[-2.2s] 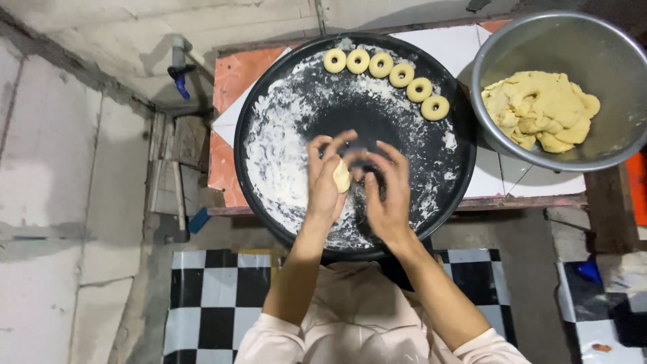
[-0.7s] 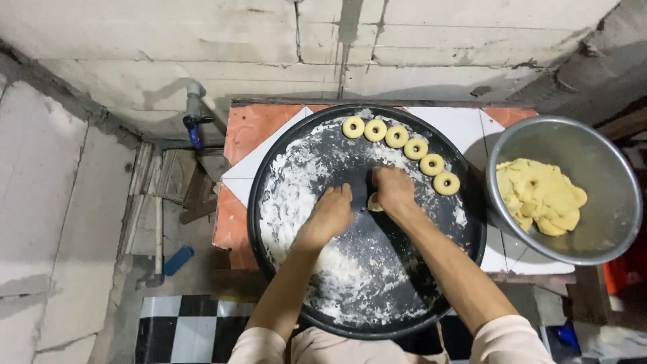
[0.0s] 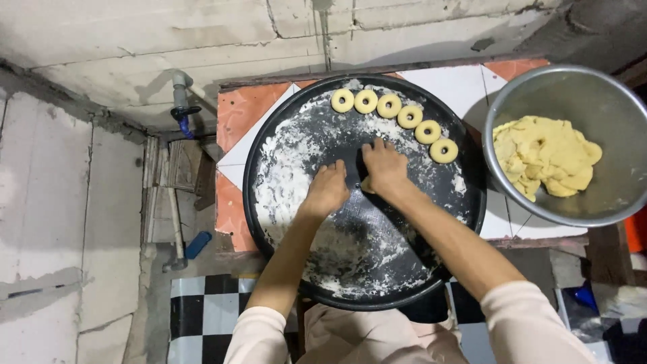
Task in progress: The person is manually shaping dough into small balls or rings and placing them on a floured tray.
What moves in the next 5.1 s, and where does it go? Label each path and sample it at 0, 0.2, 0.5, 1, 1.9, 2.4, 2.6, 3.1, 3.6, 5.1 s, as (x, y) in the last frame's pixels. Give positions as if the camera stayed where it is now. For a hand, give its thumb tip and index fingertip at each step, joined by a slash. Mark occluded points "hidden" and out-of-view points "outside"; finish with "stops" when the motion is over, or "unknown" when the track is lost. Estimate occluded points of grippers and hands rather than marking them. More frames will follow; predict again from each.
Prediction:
right hand: (376, 185)/(370, 157) (369, 171)/(363, 166) (380, 203)/(374, 188) (367, 177)/(363, 171) (363, 177)/(358, 164) (375, 199)/(371, 187) (371, 188)/(371, 170) (360, 174)/(354, 164) (373, 176)/(361, 159) (374, 198)/(371, 198)

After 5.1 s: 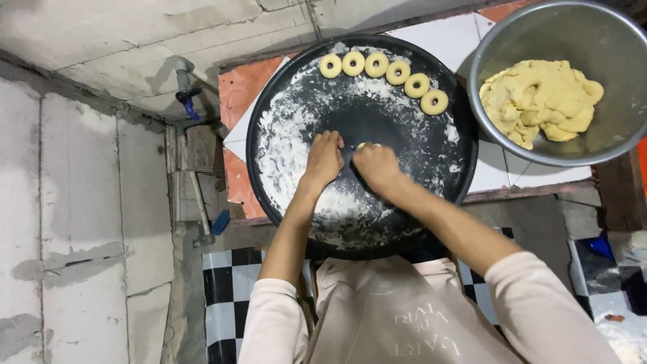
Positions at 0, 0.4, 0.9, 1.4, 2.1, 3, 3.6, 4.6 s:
small piece of yellow dough: (363, 148) (361, 142) (368, 142) (377, 127) (376, 124) (384, 135) (388, 141) (383, 149)
left hand: (338, 152)/(341, 146) (336, 155)/(338, 150) (360, 156)/(361, 142) (380, 121)/(370, 123) (370, 125)/(370, 121) (386, 135)/(377, 133) (382, 135)/(384, 118) (378, 143)/(381, 139)
right hand: (365, 156)/(363, 157) (373, 131)/(372, 127) (461, 155)/(481, 140) (459, 164)/(470, 152) (459, 167)/(469, 154) stops

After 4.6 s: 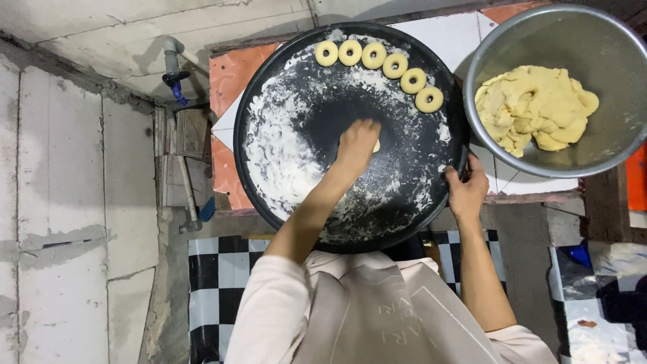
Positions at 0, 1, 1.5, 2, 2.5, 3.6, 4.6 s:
small piece of yellow dough: (375, 146) (367, 155) (374, 130) (373, 139) (383, 120) (366, 149) (373, 146)
left hand: (371, 139)/(374, 135) (362, 164)/(366, 155) (374, 126)/(366, 104) (369, 148)/(367, 135) (380, 118)/(377, 119) (358, 164)/(366, 152) (373, 155)/(370, 134)

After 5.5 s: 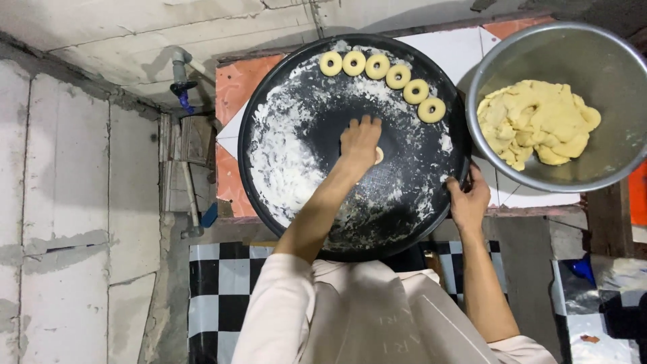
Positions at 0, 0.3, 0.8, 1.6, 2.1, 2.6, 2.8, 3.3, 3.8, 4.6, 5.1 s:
small piece of yellow dough: (378, 156) hidden hidden (376, 146) (371, 148) (380, 141) (380, 140) (383, 146) (352, 151) (354, 144) (361, 136)
left hand: (374, 156)/(375, 125) (379, 145)/(383, 146) (376, 140)/(384, 122) (371, 132)/(369, 111) (370, 162)/(373, 148) (372, 140)/(374, 128) (377, 143)/(374, 129) (375, 135)/(379, 114) (348, 164)/(350, 154) (356, 151)/(350, 147) (354, 138)/(353, 106)

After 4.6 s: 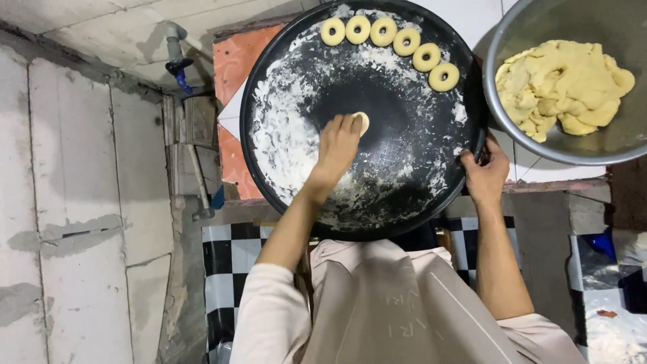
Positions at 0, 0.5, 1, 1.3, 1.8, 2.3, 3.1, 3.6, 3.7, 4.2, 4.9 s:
small piece of yellow dough: (361, 122) (368, 113) (361, 142) (365, 133) (359, 130) (343, 128) (345, 121) (347, 116) (347, 115) (345, 128) (355, 129)
left hand: (362, 129)/(357, 125) (361, 116)/(359, 81) (359, 154)/(356, 133) (360, 131)/(355, 97) (336, 129)/(338, 129) (280, 153)/(249, 143) (279, 150)/(255, 142) (274, 154)/(258, 149) (272, 154)/(259, 149) (263, 153)/(254, 145) (252, 159)/(237, 144)
right hand: (461, 150)/(468, 138) (463, 149)/(472, 137) (461, 152)/(471, 137) (461, 150)/(470, 139) (441, 162)/(433, 151) (347, 128)/(343, 99) (355, 124)/(351, 107) (337, 119)/(343, 115) (355, 132)/(349, 123) (347, 115)/(339, 99) (361, 130)/(358, 98)

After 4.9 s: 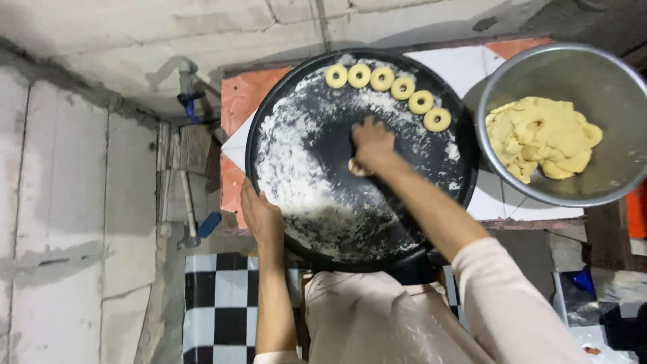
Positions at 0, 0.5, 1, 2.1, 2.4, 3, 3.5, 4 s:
right hand: (363, 167)/(361, 138) (346, 171)/(349, 163) (352, 153)/(344, 125) (346, 148)/(343, 150) (355, 171)/(353, 162) (345, 154)/(341, 150) (351, 160)/(346, 137) (352, 178)/(349, 170)

